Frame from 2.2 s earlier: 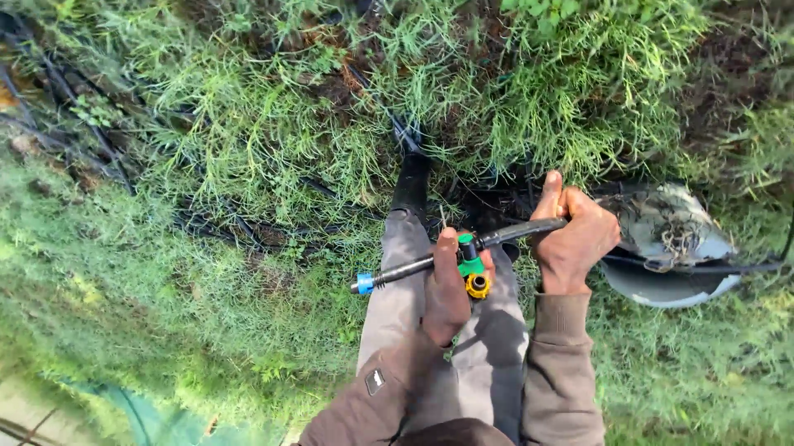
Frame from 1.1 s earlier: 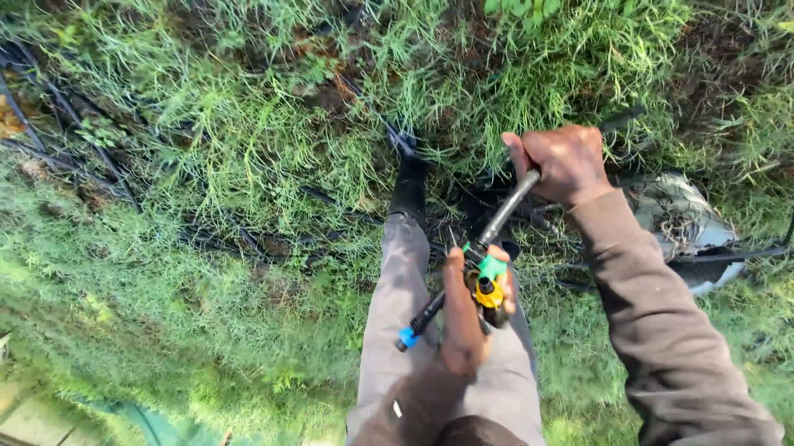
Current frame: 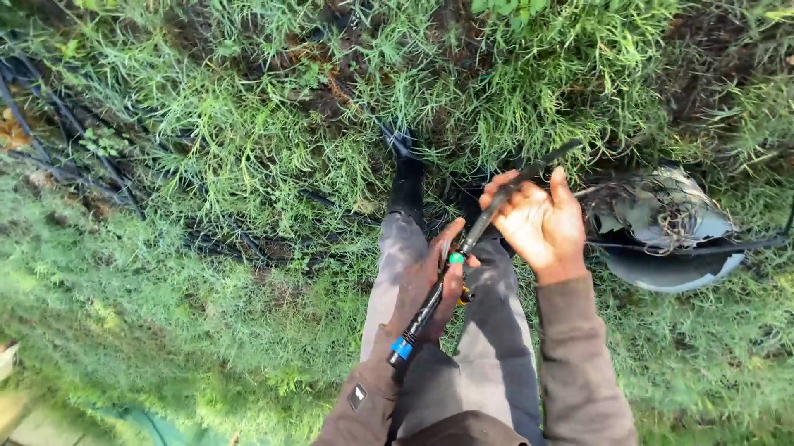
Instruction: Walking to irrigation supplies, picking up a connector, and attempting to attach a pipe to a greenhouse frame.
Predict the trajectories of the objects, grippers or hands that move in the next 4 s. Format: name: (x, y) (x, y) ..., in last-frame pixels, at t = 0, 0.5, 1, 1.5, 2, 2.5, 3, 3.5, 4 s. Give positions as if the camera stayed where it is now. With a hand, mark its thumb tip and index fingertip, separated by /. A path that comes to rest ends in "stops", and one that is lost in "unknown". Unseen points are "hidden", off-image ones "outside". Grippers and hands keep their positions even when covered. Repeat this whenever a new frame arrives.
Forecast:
black pipe with green valve and blue end: (480, 225) (475, 216) (480, 210) (486, 206) (491, 223) (470, 218) (469, 213) (475, 229) (487, 236)
yellow and black valve connector: (463, 297) (464, 286) (481, 279) (490, 287) (482, 288) (475, 288) (479, 300) (459, 297) (463, 308)
left hand: (455, 263)/(460, 221) (455, 253)/(462, 240) (479, 248)/(473, 234) (500, 258)/(495, 240) (506, 284)/(505, 260) (460, 247)/(457, 237) (485, 267)/(485, 252) (447, 252)/(453, 247) (453, 261)/(459, 258)
right hand: (562, 167)/(516, 173) (547, 146)/(525, 152) (543, 137)/(522, 144) (533, 105)/(510, 126) (526, 113)/(504, 141) (524, 108)/(496, 130) (494, 83)/(474, 129) (551, 145)/(514, 166) (547, 120)/(507, 154)

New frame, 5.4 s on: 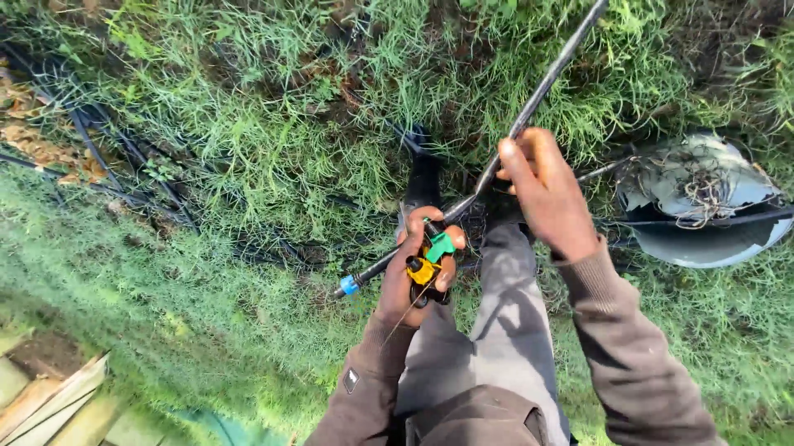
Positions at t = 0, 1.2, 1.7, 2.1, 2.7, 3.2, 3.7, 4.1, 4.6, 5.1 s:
black pipe with green valve and blue end: (466, 203) outside outside outside outside outside outside outside outside outside
yellow and black valve connector: (422, 270) outside outside outside outside outside outside outside outside outside
left hand: (413, 221)/(436, 217) outside outside outside outside outside outside outside outside outside
right hand: (503, 145)/(510, 145) outside outside outside outside outside outside (189, 445)/outside outside outside

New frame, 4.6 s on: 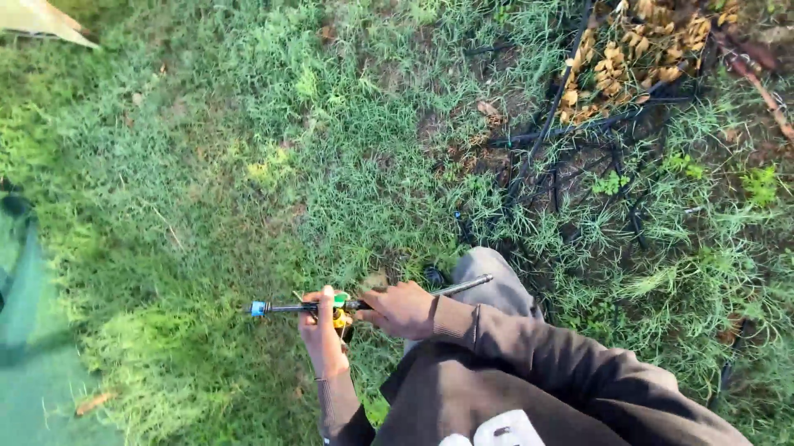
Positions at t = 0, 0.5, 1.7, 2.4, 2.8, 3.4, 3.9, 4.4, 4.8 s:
black pipe with green valve and blue end: (357, 305) (328, 183) outside outside outside outside outside outside outside
yellow and black valve connector: (340, 320) (297, 201) outside outside outside outside outside outside outside
left hand: (326, 292)/(323, 296) (267, 168)/(292, 185) outside outside outside outside outside outside outside
right hand: (358, 316)/(364, 296) (325, 186)/(341, 183) outside outside outside outside outside outside outside

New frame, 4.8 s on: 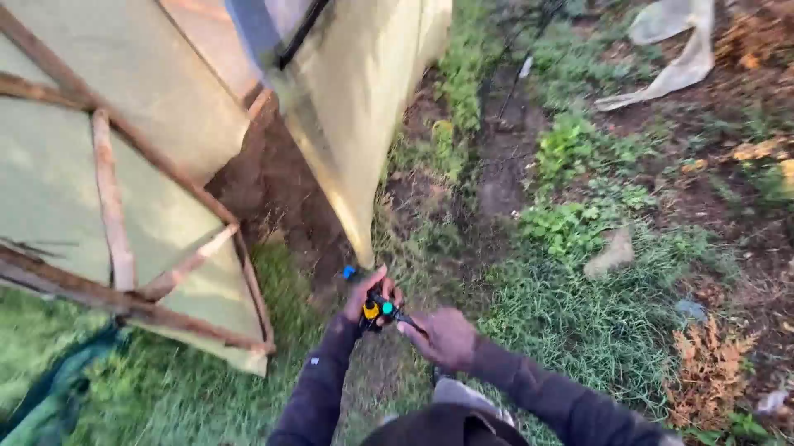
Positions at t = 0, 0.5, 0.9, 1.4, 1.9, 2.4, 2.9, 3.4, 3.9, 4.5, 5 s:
black pipe with green valve and blue end: (402, 318) (374, 305) (313, 244) (215, 201) (222, 200) (253, 196) (234, 193) (213, 243) (174, 274) (201, 269) (236, 245)
yellow and black valve connector: (371, 312) (352, 311) (288, 259) (200, 223) (216, 232) (235, 239) (210, 240) (171, 295) (131, 335) (151, 332) (189, 309)
dark-handled scissors: hidden hidden hidden hidden (230, 231) (276, 193) (258, 227) (241, 268) (206, 303) (233, 298) (254, 277)
left hand: (385, 268)/(384, 299) (355, 266)/(365, 293) (267, 234)/(294, 246) (171, 212)/(205, 216) (185, 223)/(212, 222) (216, 222)/(233, 217) (194, 221)/(208, 219) (153, 267)/(174, 270) (109, 305)/(137, 309) (134, 300)/(158, 304) (169, 278)/(195, 282)
right hand: (400, 322)/(420, 341) (359, 316)/(384, 309) (315, 254)/(326, 245) (201, 238)/(215, 243) (227, 218)/(235, 227) (285, 204)/(291, 204) (264, 237)/(274, 231) (240, 291)/(254, 275) (208, 329)/(230, 315) (233, 324)/(241, 313) (246, 302)/(270, 288)

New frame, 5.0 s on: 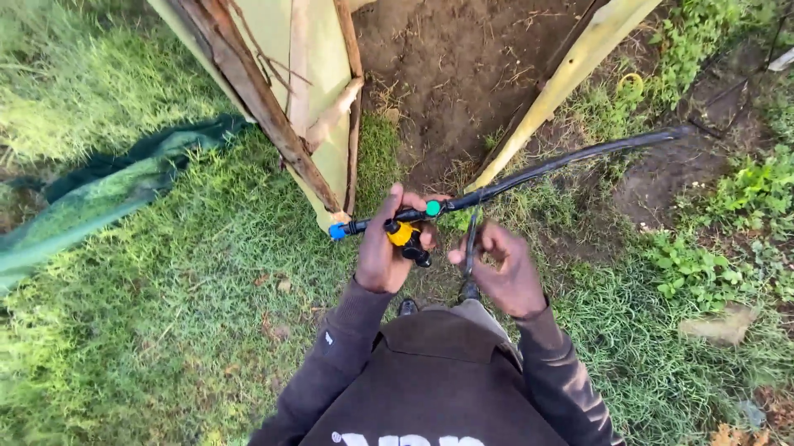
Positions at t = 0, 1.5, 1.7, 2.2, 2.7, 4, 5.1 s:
black pipe with green valve and blue end: (481, 195) (460, 216) (451, 203) (465, 217) (437, 201) (473, 213) (404, 198)
yellow and black valve connector: (402, 235) (393, 261) (388, 255) (396, 262) (381, 260) (401, 286) (415, 263)
dark-handled scissors: (473, 233) (458, 250) (455, 240) (465, 248) (473, 258) (594, 126) (436, 213)
left hand: (393, 190)/(419, 211) (398, 214)/(433, 207) (392, 203)/(430, 196) (402, 214)/(434, 208) (379, 205)/(409, 197) (416, 234)/(443, 206) (381, 221)/(401, 188)
right hand: (455, 256)/(485, 256) (443, 276)/(476, 271) (439, 278)/(480, 283) (458, 273)/(482, 266) (459, 284)/(467, 261) (604, 122)/(566, 116) (418, 221)/(439, 212)

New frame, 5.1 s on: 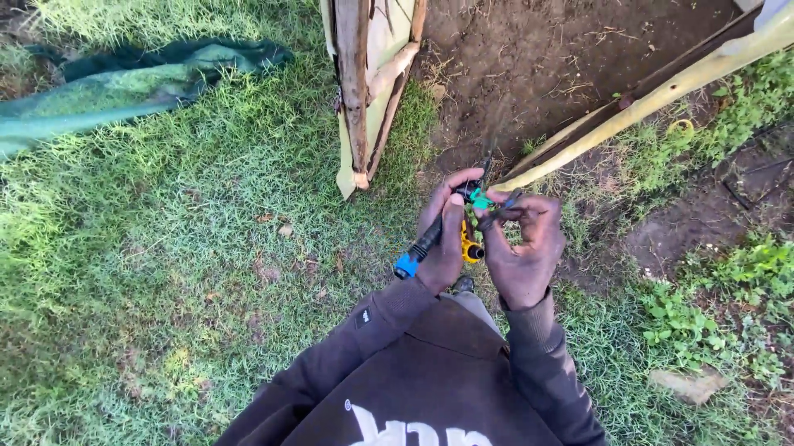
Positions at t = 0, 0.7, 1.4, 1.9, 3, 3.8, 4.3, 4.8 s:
black pipe with green valve and blue end: (481, 180) (502, 190) (495, 213) (497, 213) (480, 214) (501, 211) (497, 213) (482, 215)
yellow and black valve connector: (471, 249) (449, 240) (428, 233) (434, 239) (432, 215) (460, 188) (459, 190) (454, 204)
dark-handled scissors: (506, 204) (518, 180) (523, 210) (524, 218) (513, 227) (530, 215) (528, 217) (504, 232)
left hand: (452, 196)/(480, 169) (452, 185)/(486, 180) (423, 166)/(484, 191) (458, 196)/(479, 179) (432, 168)/(469, 168) (450, 201)/(453, 161) (450, 200)/(451, 162) (459, 204)/(451, 171)
right hand: (483, 207)/(511, 204) (492, 199)/(523, 208) (503, 225)/(537, 209) (506, 229)/(537, 223) (495, 232)/(523, 225) (507, 230)/(530, 228) (506, 230)/(526, 229) (487, 235)/(513, 230)

